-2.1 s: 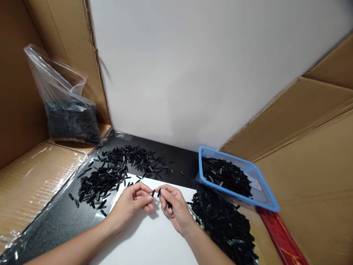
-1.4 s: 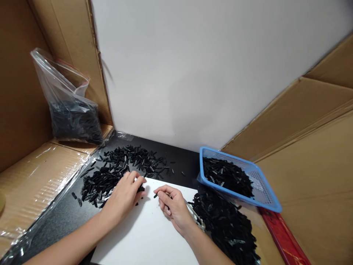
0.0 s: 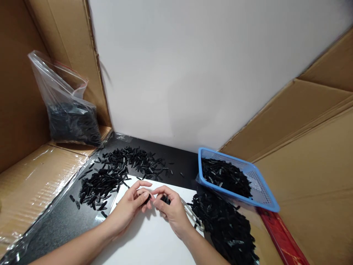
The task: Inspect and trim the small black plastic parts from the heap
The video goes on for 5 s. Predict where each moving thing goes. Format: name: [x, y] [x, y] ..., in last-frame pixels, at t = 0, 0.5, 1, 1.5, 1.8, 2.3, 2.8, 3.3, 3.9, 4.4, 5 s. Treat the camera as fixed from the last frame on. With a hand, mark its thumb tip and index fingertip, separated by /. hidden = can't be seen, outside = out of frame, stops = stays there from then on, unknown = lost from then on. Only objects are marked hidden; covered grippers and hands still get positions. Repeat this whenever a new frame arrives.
bunch of black plastic parts: [165, 199] [169, 198] [167, 205] [168, 202] [170, 202] [168, 199] [169, 208] [169, 207] [169, 208] [167, 201] [168, 201]
left hand: [152, 190]/[152, 187] [152, 190]/[152, 193] [156, 192]/[152, 205] [155, 197]/[155, 195] [156, 197]/[152, 196] [155, 193]/[150, 199] [154, 192]/[154, 195] [157, 199]/[156, 201] [159, 201]/[156, 207] [159, 199]/[153, 211] [160, 206]/[159, 209]
right hand: [152, 198]/[153, 194] [157, 193]/[156, 194] [160, 189]/[155, 193] [160, 189]/[158, 190] [166, 186]/[167, 199] [156, 193]/[157, 198] [160, 191]/[156, 193] [160, 191]/[163, 198] [158, 192]/[161, 201] [155, 196]/[160, 204] [158, 193]/[163, 203]

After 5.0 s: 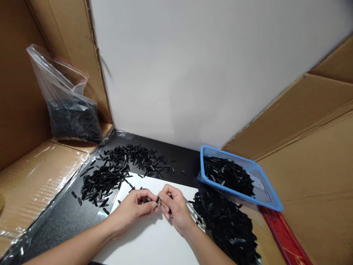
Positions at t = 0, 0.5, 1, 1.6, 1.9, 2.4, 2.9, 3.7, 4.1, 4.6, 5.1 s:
bunch of black plastic parts: [169, 199] [169, 199] [169, 199] [169, 199] [168, 200] [169, 202] [168, 203] [167, 202] [166, 208] [169, 202] [169, 196]
small handful of black plastic parts: [143, 201] [142, 202] [141, 200] [140, 198] [143, 201] [146, 201] [146, 203] [140, 194] [138, 192] stops
left hand: [162, 203]/[160, 207] [157, 200]/[156, 209] [157, 200]/[153, 210] [150, 196]/[149, 203] [149, 200]/[150, 206] [154, 198]/[156, 208] [159, 199]/[153, 212] [152, 193]/[151, 200] [152, 185]/[152, 192] [151, 187]/[152, 183] [149, 182]/[144, 194]
right hand: [159, 191]/[165, 201] [156, 193]/[162, 203] [155, 193]/[162, 203] [156, 191]/[163, 202] [156, 190]/[161, 203] [158, 189]/[162, 204] [159, 191]/[161, 205] [159, 192]/[162, 204] [160, 191]/[164, 203] [167, 183]/[168, 196] [157, 189]/[155, 192]

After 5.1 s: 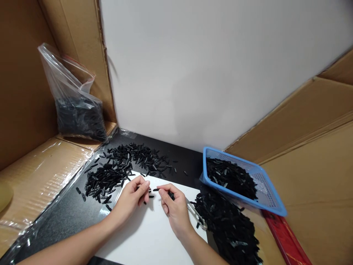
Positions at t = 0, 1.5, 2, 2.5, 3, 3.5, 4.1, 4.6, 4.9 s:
small handful of black plastic parts: [141, 189] [144, 195] [146, 189] [143, 192] [149, 193] [146, 188] [148, 190] [149, 189] [151, 189]
left hand: [152, 180]/[147, 191] [161, 193]/[159, 199] [158, 188]/[156, 189] [157, 188]/[155, 191] [155, 187]/[157, 183] [156, 185]/[154, 185] [153, 181]/[152, 185] [153, 183]/[151, 185] [155, 186]/[150, 189]
right hand: [159, 188]/[157, 190] [160, 189]/[158, 191] [163, 188]/[161, 187] [160, 189]/[160, 191] [164, 187]/[163, 189] [158, 187]/[158, 191] [165, 186]/[167, 196] [164, 186]/[162, 187] [162, 187]/[163, 194]

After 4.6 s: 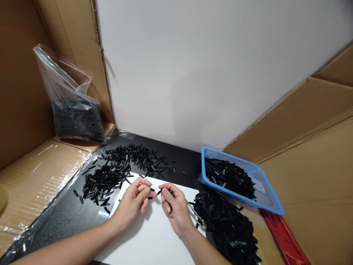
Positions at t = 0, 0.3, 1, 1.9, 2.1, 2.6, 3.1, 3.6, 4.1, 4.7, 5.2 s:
small handful of black plastic parts: hidden hidden hidden [145, 199] [147, 197] [149, 194] [147, 197] [146, 196] [149, 190] stops
left hand: [152, 185]/[150, 187] [154, 188]/[148, 191] [150, 200]/[153, 178] [151, 185]/[155, 185] [150, 196]/[151, 195] [145, 193]/[149, 198] [161, 193]/[157, 205] [160, 198]/[158, 206] [157, 189]/[159, 185] [152, 185]/[155, 179] [150, 181]/[150, 188]

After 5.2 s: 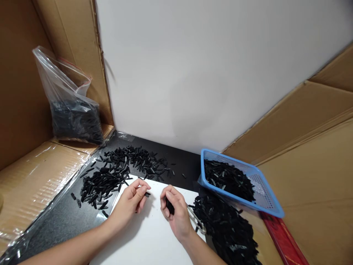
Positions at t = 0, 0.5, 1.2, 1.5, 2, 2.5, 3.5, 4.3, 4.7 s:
small metal snips: [197, 221] [197, 221] [197, 221] [197, 221] [197, 221] [197, 221] [197, 221] [190, 212] [196, 218]
bunch of black plastic parts: [170, 206] [168, 201] [171, 198] [170, 198] [168, 200] [184, 195] [187, 225] [194, 240] [168, 210]
left hand: [150, 184]/[149, 191] [153, 191]/[154, 182] [147, 192]/[150, 198] [152, 189]/[153, 194] [160, 198]/[157, 207] [156, 194]/[158, 191] [160, 201]/[160, 208] [161, 210]/[158, 207] [156, 205]/[149, 198]
right hand: [165, 190]/[162, 199] [155, 196]/[152, 197] [160, 192]/[158, 192] [160, 192]/[159, 195] [157, 194]/[156, 198] [171, 187]/[171, 191] [176, 211]/[172, 214] [194, 214]/[191, 225] [159, 191]/[157, 195]

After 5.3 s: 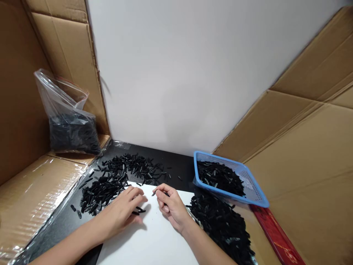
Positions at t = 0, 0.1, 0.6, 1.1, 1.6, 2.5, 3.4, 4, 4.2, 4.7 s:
small handful of black plastic parts: [138, 211] [139, 206] [146, 198] [145, 192] [146, 197] [143, 199] [147, 203] [145, 199] [144, 200] [144, 205]
left hand: [144, 218]/[150, 205] [140, 225]/[148, 208] [144, 200]/[147, 209] [152, 187]/[152, 189] [153, 194]/[153, 192] [153, 191]/[152, 195] [155, 193]/[153, 199] [155, 193]/[150, 201] [157, 195]/[151, 202] [153, 193]/[155, 195]
right hand: [155, 191]/[156, 192] [158, 189]/[157, 192] [160, 192]/[159, 193] [161, 190]/[160, 191] [156, 193]/[155, 194] [159, 191]/[157, 191] [163, 188]/[164, 194] [161, 190]/[161, 194] [156, 194]/[159, 198] [158, 193]/[159, 195]

